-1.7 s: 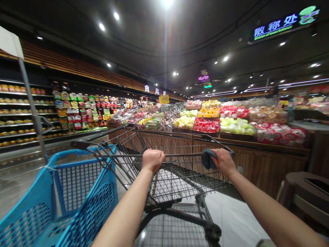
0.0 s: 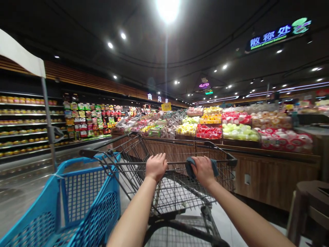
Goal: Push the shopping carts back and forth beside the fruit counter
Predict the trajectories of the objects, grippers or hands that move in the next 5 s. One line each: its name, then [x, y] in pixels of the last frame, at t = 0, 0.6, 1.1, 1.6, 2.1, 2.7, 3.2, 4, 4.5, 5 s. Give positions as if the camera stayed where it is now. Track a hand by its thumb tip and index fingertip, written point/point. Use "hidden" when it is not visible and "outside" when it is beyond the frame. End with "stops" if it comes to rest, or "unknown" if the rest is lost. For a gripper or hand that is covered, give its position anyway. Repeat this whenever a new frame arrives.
black wire shopping cart: [174, 182] [174, 183] [174, 182] [172, 181] [172, 182] [171, 181] [173, 183] [180, 182] [189, 183] [188, 182]
blue-grey cleaning cloth: [199, 167] [215, 166] [209, 166] [199, 165] [219, 165] [187, 166] [208, 166] [199, 165] [210, 166] [209, 164]
left hand: [165, 160]/[167, 155] [164, 168]/[166, 156] [159, 173]/[159, 157] [155, 172]/[156, 157] [158, 172]/[157, 156] [155, 173]/[156, 158] [161, 174]/[161, 158] [147, 172]/[151, 159] [164, 169]/[164, 157] [160, 169]/[161, 157]
right hand: [192, 163]/[192, 159] [215, 163]/[214, 159] [202, 162]/[200, 156] [198, 165]/[195, 157] [209, 161]/[207, 156] [186, 166]/[183, 157] [198, 163]/[196, 157] [198, 164]/[196, 158] [199, 162]/[198, 155] [212, 165]/[208, 156]

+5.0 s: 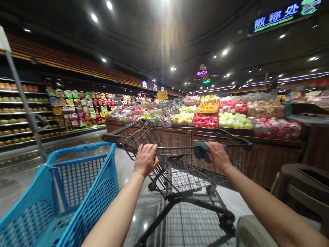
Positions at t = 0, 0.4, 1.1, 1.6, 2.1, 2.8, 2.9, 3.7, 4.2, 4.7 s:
blue-grey cleaning cloth: [205, 151] [219, 152] [203, 151] [192, 151] [207, 151] [190, 152] [188, 152] [194, 152] [204, 151] [189, 153]
left hand: [156, 156]/[157, 145] [158, 156]/[158, 143] [152, 157]/[153, 145] [154, 156]/[153, 144] [152, 157]/[152, 145] [151, 157]/[152, 145] [150, 158]/[152, 145] [151, 157]/[152, 145] [150, 158]/[151, 145] [153, 157]/[152, 145]
right hand: [207, 151]/[204, 143] [210, 148]/[208, 141] [204, 150]/[202, 143] [187, 150]/[185, 142] [208, 148]/[206, 142] [184, 150]/[181, 143] [185, 151]/[183, 144] [188, 149]/[186, 143] [205, 149]/[203, 143] [184, 150]/[181, 144]

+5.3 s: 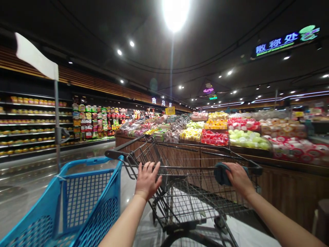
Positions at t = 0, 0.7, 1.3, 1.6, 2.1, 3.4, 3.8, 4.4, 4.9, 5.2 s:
blue-grey cleaning cloth: [224, 174] [197, 174] [228, 175] [200, 174] [217, 174] [224, 175] [198, 175] [226, 174] [201, 175] [201, 174]
right hand: [225, 171]/[221, 165] [193, 171]/[191, 165] [220, 169]/[217, 165] [192, 170]/[191, 163] [215, 171]/[212, 164] [222, 170]/[218, 165] [189, 170]/[187, 164] [225, 168]/[222, 165] [192, 170]/[190, 163] [201, 172]/[199, 165]

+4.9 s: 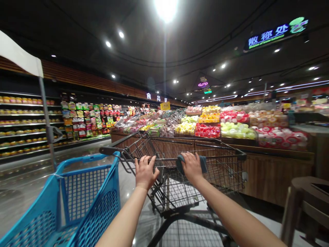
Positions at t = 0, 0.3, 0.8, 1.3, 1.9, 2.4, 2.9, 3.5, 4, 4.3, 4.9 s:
black wire shopping cart: [182, 182] [182, 182] [182, 181] [185, 181] [191, 182] [195, 179] [194, 179] [196, 179] [195, 180] [194, 177] [194, 173]
blue-grey cleaning cloth: [191, 164] [192, 163] [218, 162] [194, 164] [189, 165] [197, 163] [180, 164] [200, 162] [183, 163] [185, 163] [196, 159]
left hand: [155, 167]/[155, 157] [152, 168]/[154, 158] [145, 164]/[145, 161] [147, 160]/[149, 164] [143, 162]/[148, 151] [147, 156]/[147, 144] [147, 156]/[148, 145] [150, 157]/[151, 146] [151, 156]/[150, 148] [151, 160]/[154, 147] [151, 157]/[150, 146]
right hand: [184, 160]/[181, 154] [192, 161]/[190, 155] [219, 158]/[216, 154] [187, 160]/[184, 154] [183, 161]/[181, 158] [193, 159]/[191, 155] [175, 162]/[171, 154] [191, 159]/[188, 153] [178, 161]/[175, 155] [181, 159]/[179, 154] [189, 154]/[186, 152]

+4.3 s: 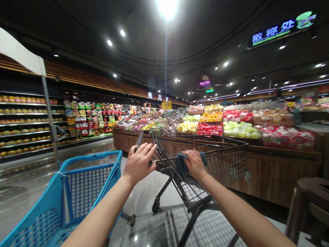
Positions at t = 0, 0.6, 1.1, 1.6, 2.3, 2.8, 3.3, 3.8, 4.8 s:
blue-grey cleaning cloth: [188, 163] [199, 159] [188, 159] [195, 159] [186, 160] [197, 159] [179, 161] [200, 158] [200, 158]
left hand: [154, 159]/[158, 146] [154, 156]/[153, 145] [151, 152]/[152, 146] [152, 150]/[153, 146] [158, 150]/[158, 144] [156, 148]/[159, 146] [148, 149]/[152, 146] [150, 150]/[152, 145] [147, 150]/[151, 145]
right hand: [185, 158]/[182, 154] [192, 154]/[189, 151] [189, 157]/[185, 152] [187, 155]/[184, 151] [186, 156]/[183, 152] [188, 153]/[186, 151] [180, 160]/[176, 153] [193, 155]/[191, 150] [200, 154]/[197, 150]

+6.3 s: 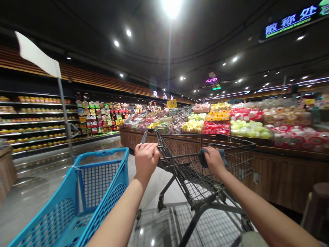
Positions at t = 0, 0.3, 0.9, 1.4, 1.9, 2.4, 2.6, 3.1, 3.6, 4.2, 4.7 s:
black wire shopping cart: [206, 173] [205, 172] [203, 171] [202, 171] [202, 169] [201, 167] [201, 165] [199, 163] [200, 166] stops
blue-grey cleaning cloth: [212, 158] [186, 162] [203, 159] [179, 159] [185, 162] [186, 161] [191, 165] [185, 159] [182, 161] [183, 164] [186, 166]
left hand: [156, 148]/[159, 146] [157, 150]/[161, 146] [162, 152]/[166, 148] [167, 157]/[170, 147] [166, 155]/[164, 145] [163, 150]/[163, 145] [163, 149]/[163, 145] [167, 152]/[165, 144] [168, 158]/[166, 144] [166, 153]/[163, 144] [165, 151]/[163, 145]
right hand: [204, 152]/[200, 149] [180, 156]/[177, 153] [199, 152]/[195, 152] [179, 156]/[177, 146] [176, 176]/[175, 165] [179, 175]/[173, 168] [183, 177]/[176, 170] [172, 162]/[177, 148] [167, 158]/[170, 145] [171, 162]/[174, 150] [171, 170]/[176, 158]

